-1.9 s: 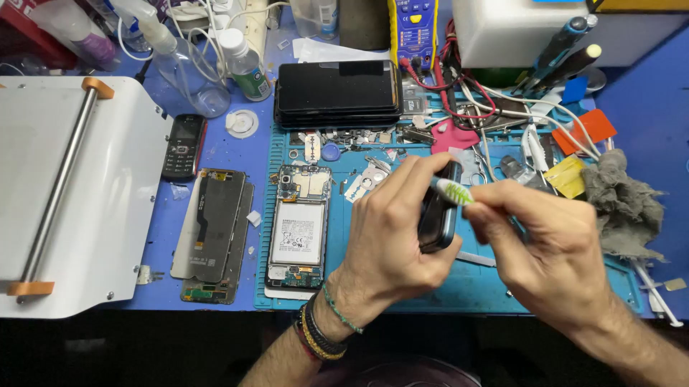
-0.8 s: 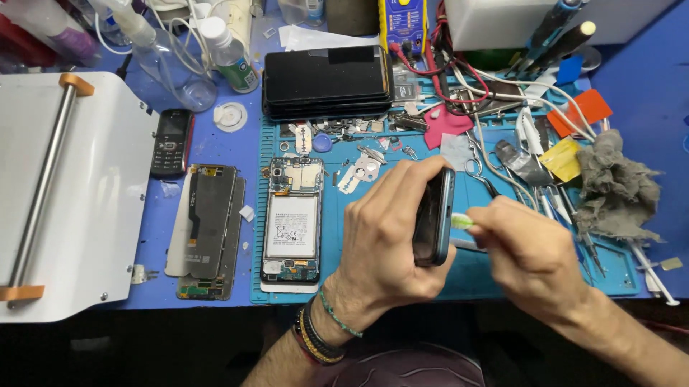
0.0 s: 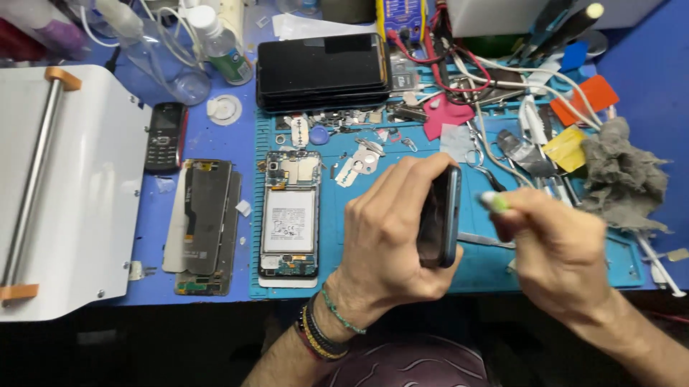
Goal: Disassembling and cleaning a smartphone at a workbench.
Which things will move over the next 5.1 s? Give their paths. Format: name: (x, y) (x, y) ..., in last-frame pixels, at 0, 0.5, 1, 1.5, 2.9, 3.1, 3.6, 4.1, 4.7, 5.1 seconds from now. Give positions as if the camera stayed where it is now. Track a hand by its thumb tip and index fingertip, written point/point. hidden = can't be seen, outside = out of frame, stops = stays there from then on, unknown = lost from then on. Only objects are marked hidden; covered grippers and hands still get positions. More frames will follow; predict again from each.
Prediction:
green and white toothbrush: (496, 202) (499, 195) (494, 210) (512, 210) (507, 208) (481, 217) (514, 199) (519, 203) (522, 219) (472, 217)
left hand: (460, 244)/(453, 160) (451, 241)/(449, 163) (447, 237)/(447, 165) (460, 242)/(452, 167) (464, 244)/(448, 162) (468, 240)/(446, 157) (471, 240)/(450, 156) (468, 242)/(450, 157) (487, 205)/(407, 172) (479, 205)/(412, 184)
right hand: (508, 217)/(490, 206) (502, 212)/(492, 206) (514, 226)/(489, 205) (523, 214)/(510, 207) (520, 217)/(503, 210) (500, 236)/(477, 219) (532, 208)/(516, 197) (525, 214)/(520, 224) (530, 242)/(533, 196) (498, 234)/(481, 202)

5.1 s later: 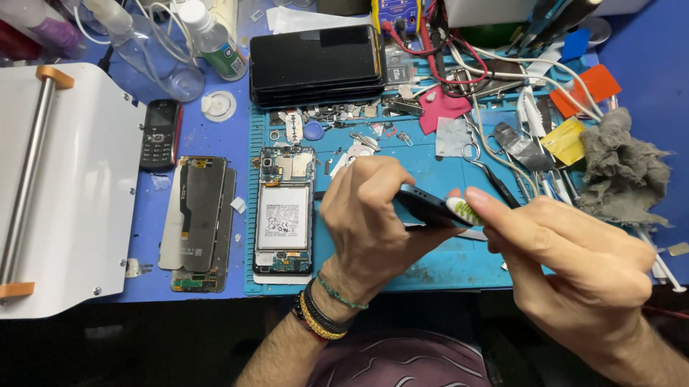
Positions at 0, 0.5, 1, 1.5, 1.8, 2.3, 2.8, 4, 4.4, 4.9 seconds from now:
dark blue Motorola smartphone: (428, 209) (413, 196) (407, 202) (413, 203) (411, 205) (407, 203) (410, 214) (418, 206) (417, 204) (425, 210)
green and white toothbrush: (465, 211) (442, 204) (438, 208) (478, 182) (433, 191) (430, 190) (429, 209) (445, 194) (450, 197) (442, 185)
left hand: (472, 198)/(402, 179) (473, 193)/(395, 167) (466, 199)/(384, 173) (456, 191)/(380, 172) (463, 189)/(387, 171) (460, 183)/(386, 168) (460, 202)/(394, 175) (466, 193)/(396, 170) (463, 194)/(392, 168) (469, 200)/(405, 170)
right hand: (491, 228)/(473, 195) (473, 220)/(456, 193) (470, 217)/(447, 194) (500, 196)/(503, 172) (447, 210)/(462, 190) (453, 207)/(445, 189) (459, 220)/(444, 184) (464, 216)/(452, 199) (474, 220)/(461, 200) (465, 206)/(447, 191)

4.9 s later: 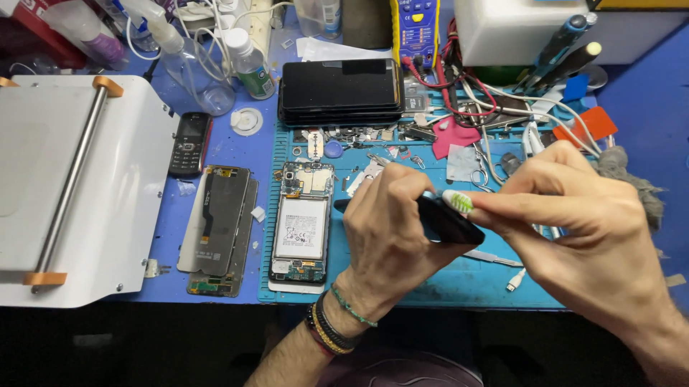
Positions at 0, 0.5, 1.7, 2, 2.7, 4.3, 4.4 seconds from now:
dark blue Motorola smartphone: (444, 223) (397, 208) (433, 213) (434, 216) (439, 221) (413, 280) (413, 280)
green and white toothbrush: (459, 201) (513, 223) hidden hidden hidden (500, 252) (500, 252)
flat metal blade tool: (494, 258) (494, 258) (564, 219) (577, 249) (571, 246) (491, 232) (491, 232)
left hand: (484, 216)/(428, 185) (451, 209)/(377, 169) (477, 217)/(413, 176) (475, 211)/(414, 178) (479, 221)/(419, 187) (492, 318)/(482, 258) (491, 317)/(479, 256)
right hand: (479, 222)/(464, 206) (539, 237)/(527, 216) (495, 211)/(542, 201) (485, 230)/(532, 215) (483, 229)/(522, 220) outside unknown

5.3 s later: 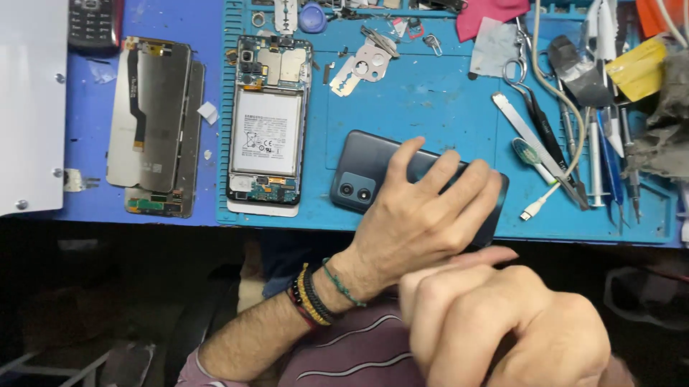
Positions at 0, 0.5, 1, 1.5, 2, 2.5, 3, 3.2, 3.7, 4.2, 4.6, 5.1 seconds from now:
dark blue Motorola smartphone: (418, 187) (411, 191) (429, 217) (426, 216) (443, 128) (447, 188) (445, 184) (456, 187) (467, 190) (466, 193) stops
crumpled gray cloth: (665, 124) (665, 124) (665, 124) (665, 124) (665, 124) (665, 124) (665, 124) (665, 124) (665, 124) (665, 124) outside outside
yellow plastic film: (638, 70) (638, 70) (638, 70) (638, 70) (638, 70) (638, 70) (638, 70) (638, 70) (638, 70) (638, 70) (638, 70) outside
dark gray plastic film: (579, 73) (579, 73) (579, 73) (579, 73) (579, 73) (579, 73) (579, 73) (579, 73) (579, 73) (579, 73) (579, 73) (667, 28)
left hand: (510, 246)/(492, 171) (390, 225)/(364, 131) (342, 201)/(338, 190) (337, 207)/(342, 189) (487, 292)/(429, 135) (363, 247)/(447, 171) (415, 209)/(420, 181) (428, 213)/(433, 184) (425, 220)/(438, 189) (426, 220)/(437, 190) (427, 223)/(439, 192) (427, 225)/(439, 193)
right hand: (466, 382)/outside (439, 241)/(464, 156) (476, 228)/(481, 199) (453, 235)/(455, 198) (441, 236)/(475, 193) (491, 189)/(598, 102) (523, 170)/(558, 107) (612, 122)/(612, 102) (607, 90)/(622, 69) (608, 81)/(612, 56) outside outside

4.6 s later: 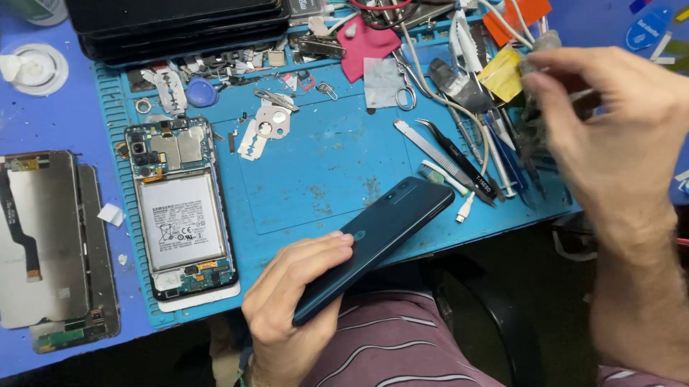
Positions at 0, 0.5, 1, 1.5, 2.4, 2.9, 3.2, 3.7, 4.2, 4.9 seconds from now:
dark blue Motorola smartphone: (375, 247) (376, 248) (376, 246) (373, 245) (360, 241) (367, 243) (359, 236) (360, 238) (358, 240) (364, 245)
dark gray plastic film: (461, 86) (482, 61) (465, 69) stops
left hand: (352, 281)/(349, 253) (353, 283)/(350, 254) (347, 284)/(346, 259) (344, 286)/(343, 260) (331, 299)/(332, 261) (338, 296)/(342, 265) (329, 312)/(337, 262) (335, 296)/(336, 257) (335, 296)/(334, 261) (333, 293)/(338, 266)
right hand: (522, 79)/(531, 58) (521, 102)/(523, 83) (435, 156)/(442, 125) (356, 101)/(354, 83) (343, 79)/outside (267, 21)/(252, 1) (260, 53)/(249, 41) (252, 50)/(259, 48) (252, 46)/(257, 44) (409, 76)/(401, 53)

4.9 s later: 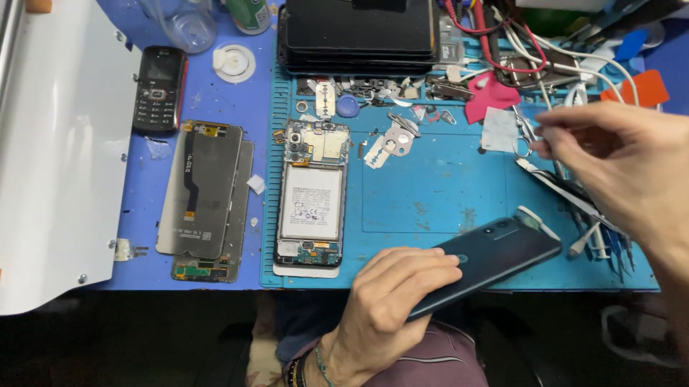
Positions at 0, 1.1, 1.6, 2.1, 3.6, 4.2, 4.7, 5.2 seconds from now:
dark blue Motorola smartphone: (481, 263) (473, 252) (474, 255) (481, 259) (484, 267) (431, 232) (472, 248) (500, 300)
SIM ejector pin: (536, 133) (515, 217) (517, 217) (527, 223) hidden hidden hidden hidden
left hand: (434, 299)/(456, 273) (456, 274)/(462, 254) (455, 276)/(463, 257) (453, 292)/(475, 268) (466, 302)/(481, 283) (425, 261)/(415, 233) (453, 293)/(427, 244) (441, 229)/(439, 243)
right hand: (546, 134)/(545, 114) (525, 226)/(534, 216) (524, 232)/(536, 222) (540, 239)/(537, 226) (545, 235)/(541, 227) (504, 211)/(507, 198) (552, 221)/(529, 179) (498, 246)/(511, 185)

